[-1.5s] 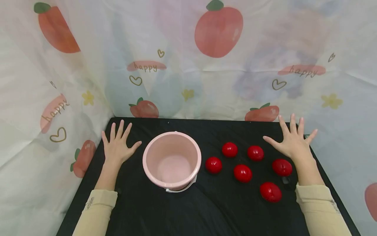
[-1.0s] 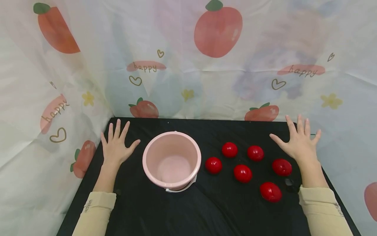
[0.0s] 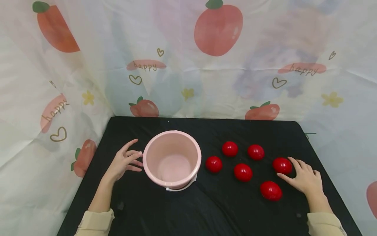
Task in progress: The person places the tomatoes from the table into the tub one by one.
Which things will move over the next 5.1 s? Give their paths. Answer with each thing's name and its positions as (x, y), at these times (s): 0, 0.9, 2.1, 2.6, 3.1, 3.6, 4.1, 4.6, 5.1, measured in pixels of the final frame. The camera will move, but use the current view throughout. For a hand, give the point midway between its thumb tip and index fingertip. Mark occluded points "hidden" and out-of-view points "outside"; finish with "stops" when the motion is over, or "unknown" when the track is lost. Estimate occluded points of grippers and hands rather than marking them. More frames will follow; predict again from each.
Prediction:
red tomato: (282, 167) (282, 166) (216, 133) (181, 143) (167, 155) (164, 161) (166, 162) (169, 161) (173, 163)
left hand: (147, 146) (154, 154) stops
right hand: (288, 164) (286, 165) (223, 134) (189, 143) (174, 154) (171, 160) (174, 162) (174, 159) (178, 145)

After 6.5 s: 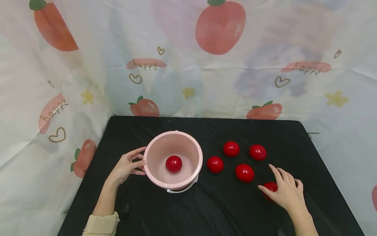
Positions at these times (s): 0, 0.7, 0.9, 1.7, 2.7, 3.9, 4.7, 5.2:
red tomato: (270, 191) (272, 192) (272, 192) (271, 185) (226, 145) (161, 163) (162, 169) (164, 171)
right hand: (270, 175) (276, 192) (277, 192) (276, 185) (233, 146) (169, 163) (171, 168) (170, 165)

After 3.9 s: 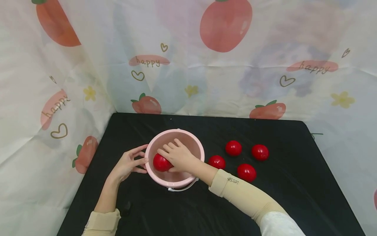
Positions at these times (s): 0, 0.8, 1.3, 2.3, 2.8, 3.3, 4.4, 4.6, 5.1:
red tomato: (163, 161) (164, 167) stops
red tomato: (260, 153) (260, 153) (260, 153) (260, 153) (260, 153) (259, 152) (258, 152) (258, 149) (242, 134)
right hand: (171, 161) (173, 166) (171, 163) (235, 131) (262, 143) (266, 151) (265, 153) (264, 149) (250, 135)

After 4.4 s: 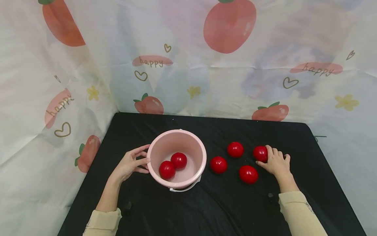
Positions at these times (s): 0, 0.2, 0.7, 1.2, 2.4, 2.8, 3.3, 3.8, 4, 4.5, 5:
red tomato: (261, 154) (260, 150) (245, 135) (211, 136) (178, 157) (178, 164) (181, 170) (183, 175) stops
right hand: (268, 155) (267, 151) (252, 136) (220, 136) (187, 158) (187, 164) (189, 169) (189, 169) (187, 166) (196, 143) (231, 143)

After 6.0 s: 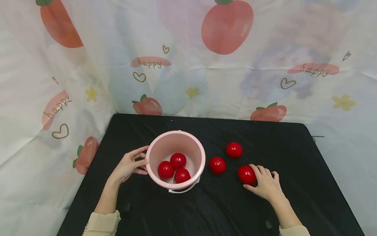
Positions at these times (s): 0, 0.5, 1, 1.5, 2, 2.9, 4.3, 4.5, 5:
red tomato: (247, 174) (247, 174) (246, 169) (234, 148) (204, 140) (169, 162) (170, 174) stops
right hand: (253, 175) (254, 175) (252, 170) (241, 149) (212, 141) (177, 163) (180, 166) (185, 148) (223, 129)

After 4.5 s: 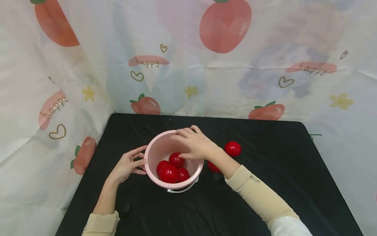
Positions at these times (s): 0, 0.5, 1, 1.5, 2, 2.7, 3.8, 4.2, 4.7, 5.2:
red tomato: (233, 149) (233, 149) (233, 149) (232, 149) (232, 148) (213, 130) (166, 153) stops
right hand: (184, 148) (222, 129) (239, 144) (240, 150) (238, 148) (220, 131) (175, 153) stops

